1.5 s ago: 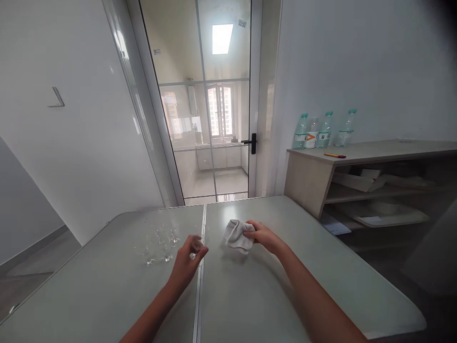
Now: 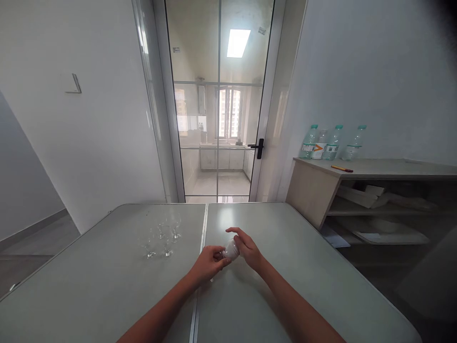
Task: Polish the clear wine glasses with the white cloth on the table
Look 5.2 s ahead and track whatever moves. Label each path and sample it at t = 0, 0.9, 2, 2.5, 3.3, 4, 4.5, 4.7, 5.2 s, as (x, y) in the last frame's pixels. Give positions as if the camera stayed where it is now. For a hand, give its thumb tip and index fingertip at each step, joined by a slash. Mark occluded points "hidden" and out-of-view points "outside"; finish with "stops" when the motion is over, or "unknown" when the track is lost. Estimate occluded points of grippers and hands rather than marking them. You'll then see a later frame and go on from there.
white cloth: (231, 251) (232, 245) (232, 250) (232, 251) (229, 254) (231, 252) (232, 249) (235, 251) (239, 244)
left hand: (232, 260)/(225, 266) (229, 257)/(229, 247) (225, 260)/(228, 249) (227, 255)/(225, 262) (223, 253)/(220, 265) (225, 254)/(223, 265) (224, 260)/(225, 245) (231, 260)/(229, 249) (227, 252)/(222, 249)

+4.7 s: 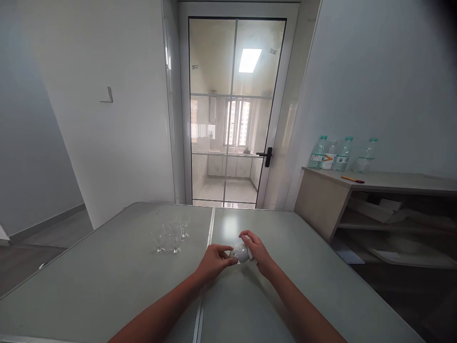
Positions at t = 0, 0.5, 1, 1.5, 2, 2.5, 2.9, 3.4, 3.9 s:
white cloth: (242, 252) (246, 246) (236, 243) (240, 254) (236, 234) (240, 246) (236, 238) (232, 249) (232, 249)
clear wine glass: (237, 253) (234, 250) (237, 252) (239, 258) (226, 241) (239, 254) (231, 252) (227, 243) (225, 251)
left hand: (238, 262)/(235, 252) (234, 253)/(229, 249) (237, 258)/(228, 259) (236, 269)/(233, 275) (225, 241)/(222, 250) (237, 263)/(228, 262) (231, 248)/(226, 251) (228, 245)/(226, 246) (226, 246)/(226, 238)
right hand: (242, 236)/(241, 239) (247, 231)/(240, 233) (247, 231)/(244, 240) (247, 236)/(247, 247) (238, 247)/(242, 252) (247, 235)/(247, 244) (246, 235)/(239, 238) (235, 242)/(229, 240) (230, 248)/(227, 247)

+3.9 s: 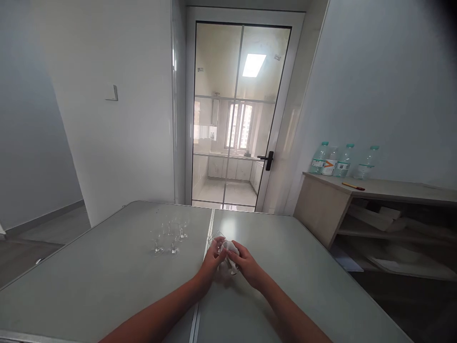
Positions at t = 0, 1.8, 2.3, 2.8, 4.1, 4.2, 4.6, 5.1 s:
white cloth: (231, 252) (233, 264) (228, 260) (244, 247) (235, 260) (234, 259) (237, 256) (250, 248)
clear wine glass: (224, 253) (221, 246) (217, 247) (221, 244) (229, 254) (229, 257) (231, 256) (228, 252)
left hand: (225, 248)/(225, 240) (219, 242)/(220, 234) (219, 243)/(217, 233) (217, 242)/(215, 231) (231, 262)/(227, 243) (232, 262)/(228, 243) (232, 263)/(229, 244) (230, 258)/(225, 240)
right hand: (229, 251)/(226, 249) (231, 249)/(232, 256) (227, 265)/(233, 268) (244, 237)/(248, 246) (232, 256)/(233, 249) (232, 257)/(234, 248) (234, 252)/(236, 247) (241, 239)/(245, 249)

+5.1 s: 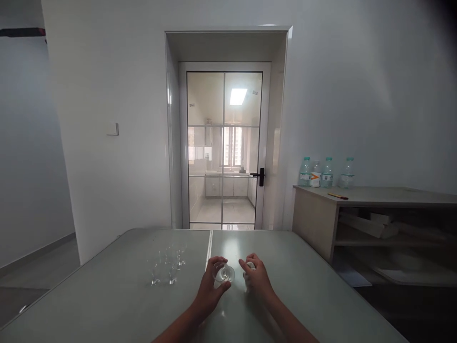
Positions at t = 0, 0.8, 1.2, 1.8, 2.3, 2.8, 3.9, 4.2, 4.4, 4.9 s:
white cloth: (250, 270) (259, 277) (263, 279) (263, 279) (264, 284) (273, 311) (238, 301) (240, 306) (240, 306) (235, 275)
clear wine glass: (226, 275) (253, 263) (255, 261) (255, 261) (256, 261) (251, 258) stops
clear wine glass: (171, 271) (171, 271) (175, 265) (182, 257) (192, 258) (206, 266) (230, 273) (230, 276) (228, 274) (217, 262)
left hand: (230, 283)/(224, 263) (200, 256)/(205, 248) (191, 250)/(195, 239) (184, 259)/(191, 248) (185, 267)/(201, 255) (199, 267)/(214, 264) (219, 272)/(213, 253) (227, 276)/(227, 266) (224, 272)/(225, 263) (215, 264)/(214, 258)
right hand: (240, 261)/(246, 271) (252, 265)/(251, 265) (256, 266)/(256, 268) (257, 268)/(257, 268) (258, 271)/(265, 272) (252, 306)/(260, 300) (224, 278)/(226, 289) (223, 281)/(225, 295) (222, 284)/(224, 295) (240, 275)/(238, 265)

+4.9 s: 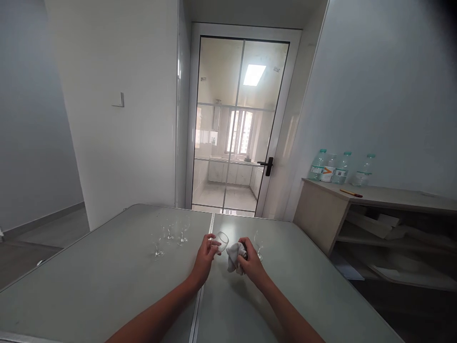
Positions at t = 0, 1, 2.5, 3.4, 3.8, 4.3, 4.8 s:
white cloth: (236, 256) (234, 244) (239, 261) (238, 259) (236, 259) (240, 260) (241, 263)
clear wine glass: (219, 243) (223, 250) (229, 260) stops
left hand: (217, 244)/(216, 239) (226, 258)/(225, 241) (229, 268)/(234, 250) (228, 264)/(232, 247) (226, 251)/(228, 262) (228, 266)/(232, 250) (229, 268)/(233, 250)
right hand: (240, 256)/(239, 247) (240, 255)/(235, 248) (242, 272)/(242, 262) (239, 257)/(241, 254) (245, 264)/(234, 258) (237, 259)/(241, 255) (238, 259)/(243, 258)

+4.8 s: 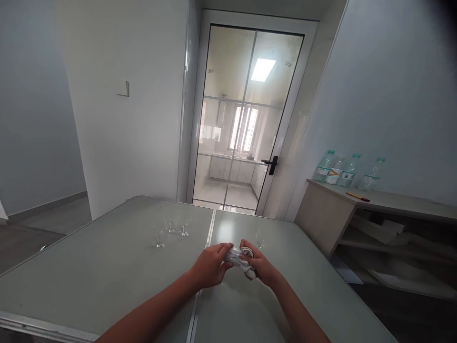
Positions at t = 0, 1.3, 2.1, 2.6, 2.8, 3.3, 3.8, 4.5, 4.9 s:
white cloth: (241, 260) (234, 250) (233, 247) (233, 246) (235, 250) (235, 247) (238, 247) (236, 247) (237, 242)
left hand: (229, 264)/(235, 247) (231, 253)/(229, 239) (227, 248)/(227, 233) (228, 248)/(229, 234) (229, 250)/(232, 239) (230, 250)/(227, 234) (227, 245)/(226, 232) (227, 247)/(227, 238) (226, 244)/(226, 236)
right hand: (239, 257)/(244, 256) (242, 243)/(239, 246) (235, 248)/(230, 239) (235, 247)/(232, 234) (240, 242)/(230, 241) (235, 244)/(231, 242) (239, 243)/(234, 244) (233, 248)/(231, 236) (235, 246)/(232, 235)

